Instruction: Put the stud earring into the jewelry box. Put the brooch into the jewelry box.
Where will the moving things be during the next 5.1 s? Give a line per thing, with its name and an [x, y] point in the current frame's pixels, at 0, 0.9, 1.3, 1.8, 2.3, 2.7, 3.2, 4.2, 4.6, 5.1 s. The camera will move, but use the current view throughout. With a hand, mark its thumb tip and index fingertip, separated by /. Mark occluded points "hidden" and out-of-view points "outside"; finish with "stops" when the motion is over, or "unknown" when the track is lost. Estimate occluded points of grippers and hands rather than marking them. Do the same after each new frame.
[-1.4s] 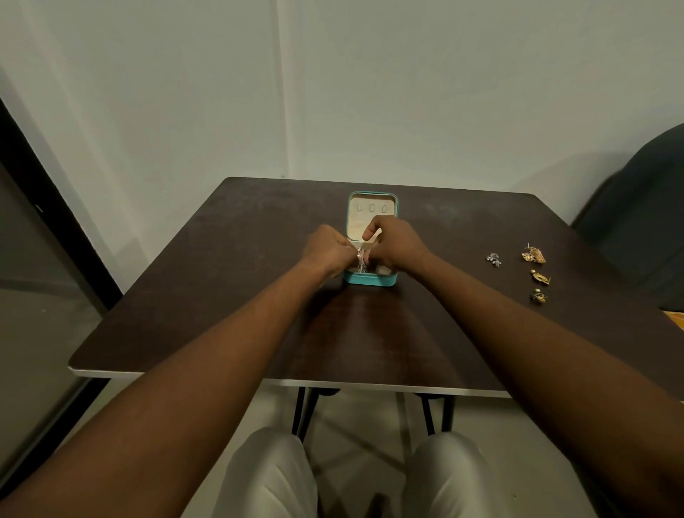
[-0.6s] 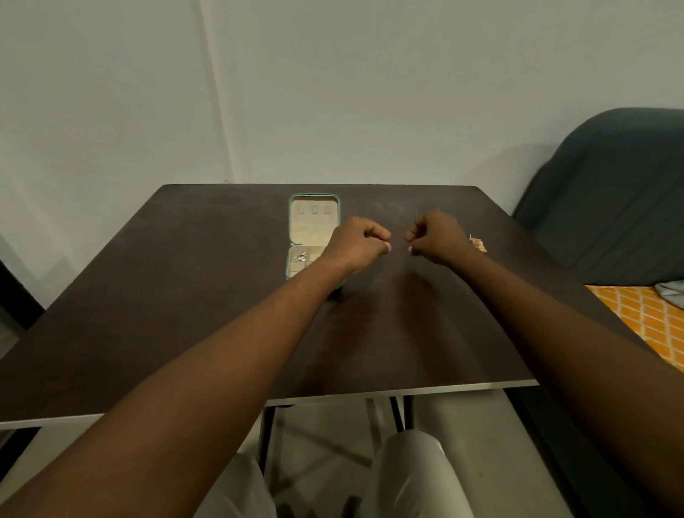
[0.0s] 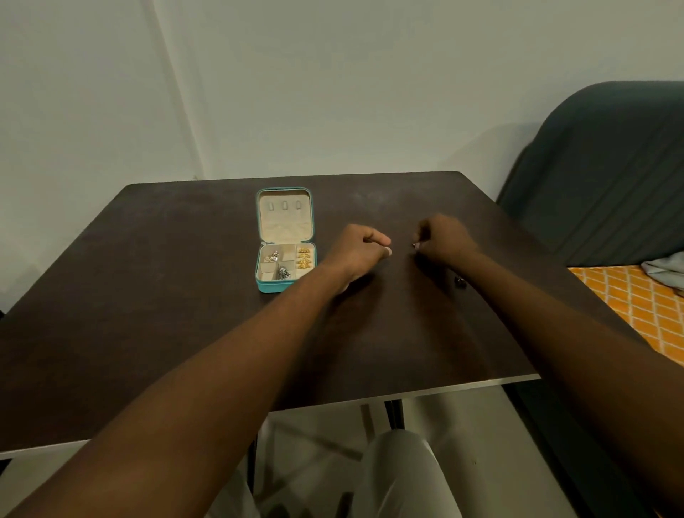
silver dangling earring: [416, 247] [355, 246] [308, 235] [291, 243] [285, 255] [276, 254] [283, 267] [291, 273] stops
left hand: [388, 251]/[391, 243] [349, 238]/[355, 229] [301, 239]/[304, 237] [293, 256]/[293, 243] [274, 243]/[277, 245] [274, 238]/[273, 241] [279, 259]/[274, 261] [287, 265]/[281, 266] [319, 218]/[316, 234] [353, 226]/[354, 232]
right hand: [419, 249]/[419, 247] [360, 211]/[352, 205] [319, 226]/[311, 214] [300, 229]/[293, 221] [293, 239]/[284, 233] [283, 252]/[280, 247] [294, 269]/[294, 269] [307, 258]/[313, 264] [317, 253]/[315, 246] [375, 238]/[370, 233]

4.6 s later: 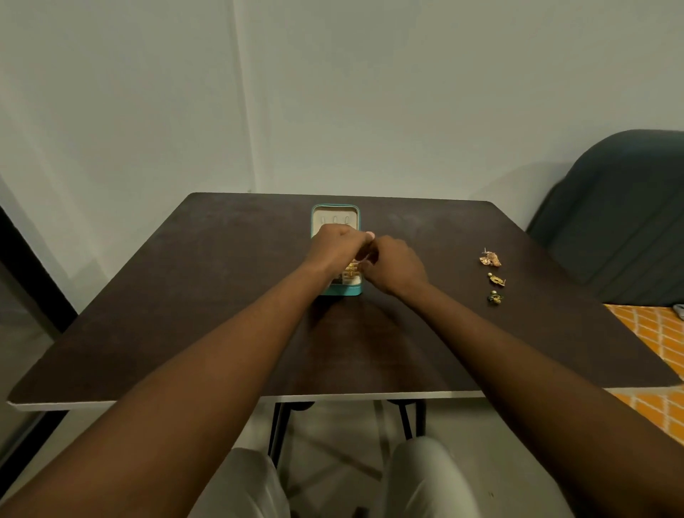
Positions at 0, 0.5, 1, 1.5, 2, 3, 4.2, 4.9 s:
gold and green earring: [495, 298] [497, 300] [500, 302] [479, 279] [399, 252] [334, 253] [337, 256] [331, 263]
left hand: [372, 232]/[367, 246] [401, 242]/[401, 247] [471, 287]/[472, 283] [472, 285]/[475, 277] [396, 250]/[394, 244] [328, 244]/[331, 244] [331, 257]/[332, 248] [318, 262]/[327, 261]
right hand: [365, 263]/[363, 257] [419, 254]/[413, 250] [499, 303]/[493, 297] [481, 277]/[477, 281] [404, 248]/[398, 246] [341, 244]/[340, 250] [344, 250]/[340, 246] [339, 258]/[335, 260]

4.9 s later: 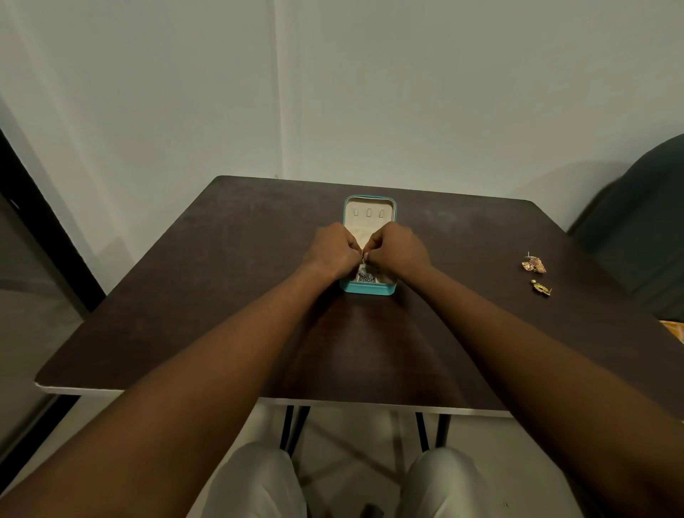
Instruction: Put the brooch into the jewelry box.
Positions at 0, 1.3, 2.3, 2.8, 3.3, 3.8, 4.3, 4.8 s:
gold and green earring: [541, 288] [534, 285] [444, 239] [376, 242] [365, 258] stops
left hand: [350, 258]/[359, 257] [514, 281]/[523, 270] [439, 243]/[444, 241] [368, 251]/[366, 257] [356, 259]/[359, 257] [353, 263]/[357, 262] [357, 256]/[358, 254] [358, 257]/[358, 257]
right hand: [372, 254]/[367, 256] [535, 292]/[535, 285] [453, 242]/[448, 235] [388, 244]/[381, 239] [372, 255]/[364, 254] [373, 251]/[366, 249] [372, 251]/[365, 250] [375, 248]/[371, 252]

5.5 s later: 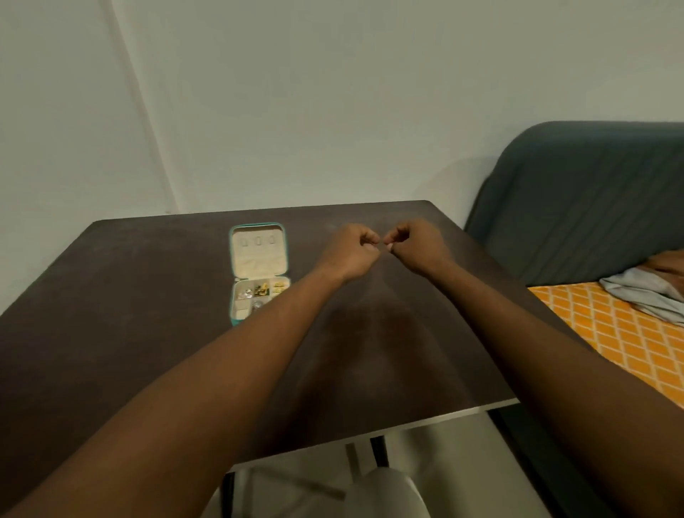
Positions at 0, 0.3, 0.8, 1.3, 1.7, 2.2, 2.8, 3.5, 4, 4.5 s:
rose gold brooch-like piece: [431, 262] [434, 261] [432, 259] [418, 248] [354, 249] [247, 277] [234, 303] [233, 307] [241, 310] [241, 310]
left hand: [375, 248]/[380, 243] [413, 273]/[412, 261] [416, 275]/[419, 264] [410, 262]/[421, 252] [359, 257]/[362, 252] [241, 285]/[253, 262] [226, 301]/[231, 294] [212, 294]/[217, 298] [221, 294]/[228, 296] [327, 265]/[330, 258]
right hand: [391, 246]/[385, 245] [440, 269]/[442, 267] [430, 267]/[433, 268] [421, 250]/[418, 251] [362, 248]/[361, 252] [255, 283]/[263, 273] [247, 304]/[241, 294] [236, 309]/[238, 309] [245, 293]/[241, 294] [341, 254]/[341, 252]

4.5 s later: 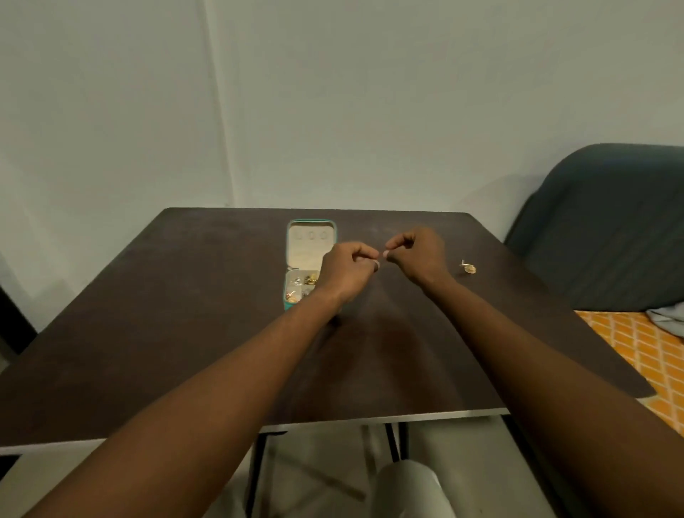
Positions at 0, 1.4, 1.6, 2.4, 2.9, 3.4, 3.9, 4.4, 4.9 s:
rose gold brooch-like piece: [469, 268] [423, 256] [378, 257] [291, 292] [290, 291] [288, 294] [288, 296] [290, 294] [284, 294]
left hand: [375, 262]/[378, 256] [415, 256]/[420, 244] [374, 259]/[378, 248] [285, 301]/[293, 289] [284, 304]/[291, 289] [286, 308]/[290, 290] [285, 307]/[289, 288] [282, 303]/[286, 289] [282, 301]/[288, 289]
right hand: [388, 254]/[388, 252] [429, 257]/[425, 252] [384, 260]/[379, 253] [303, 281]/[295, 284] [297, 277]/[292, 284] [303, 288]/[292, 292] [299, 290]/[290, 292] [305, 286]/[294, 287] [293, 289]/[291, 288]

